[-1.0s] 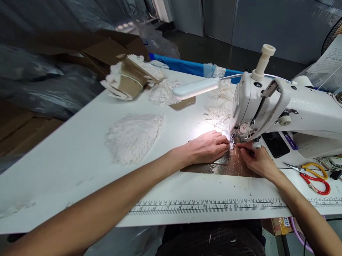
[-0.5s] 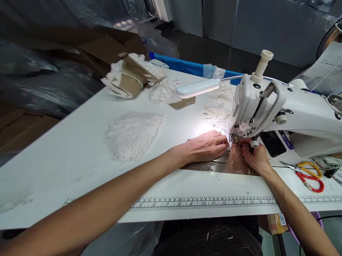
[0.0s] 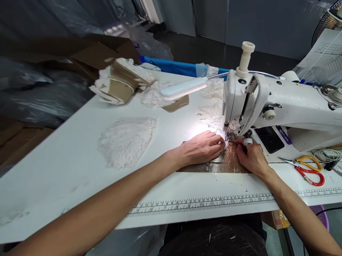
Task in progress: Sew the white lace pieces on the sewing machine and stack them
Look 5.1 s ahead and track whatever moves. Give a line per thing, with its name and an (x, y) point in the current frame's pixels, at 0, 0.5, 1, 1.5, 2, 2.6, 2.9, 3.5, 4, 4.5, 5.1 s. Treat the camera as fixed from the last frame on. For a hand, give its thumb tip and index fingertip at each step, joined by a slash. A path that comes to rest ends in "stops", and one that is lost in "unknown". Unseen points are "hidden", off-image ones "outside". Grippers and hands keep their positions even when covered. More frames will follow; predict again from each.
white lace piece: (216, 134) (216, 133) (214, 129) (214, 128) (213, 126) (212, 126) (211, 125) (212, 127) stops
white lace piece: (127, 141) (127, 141) (127, 141) (127, 141) (127, 141) (127, 141) (127, 141) (127, 141) (127, 140) (137, 154) (174, 166)
left hand: (223, 147)/(222, 147) (223, 148)/(220, 149) (222, 150)/(219, 151) (220, 149)/(217, 149) (221, 149)/(216, 146) (220, 148)/(217, 143) (220, 141)/(219, 138) (208, 123)/(215, 118) (126, 141)/(130, 140) (139, 147)/(140, 153) (165, 145)/(164, 151)
right hand: (239, 146)/(235, 145) (234, 149)/(227, 145) (231, 154)/(224, 147) (231, 154)/(225, 143) (236, 143)/(233, 145) (239, 143)/(241, 146) (241, 144)/(241, 140) (236, 153)/(232, 148) (233, 161)/(229, 156) stops

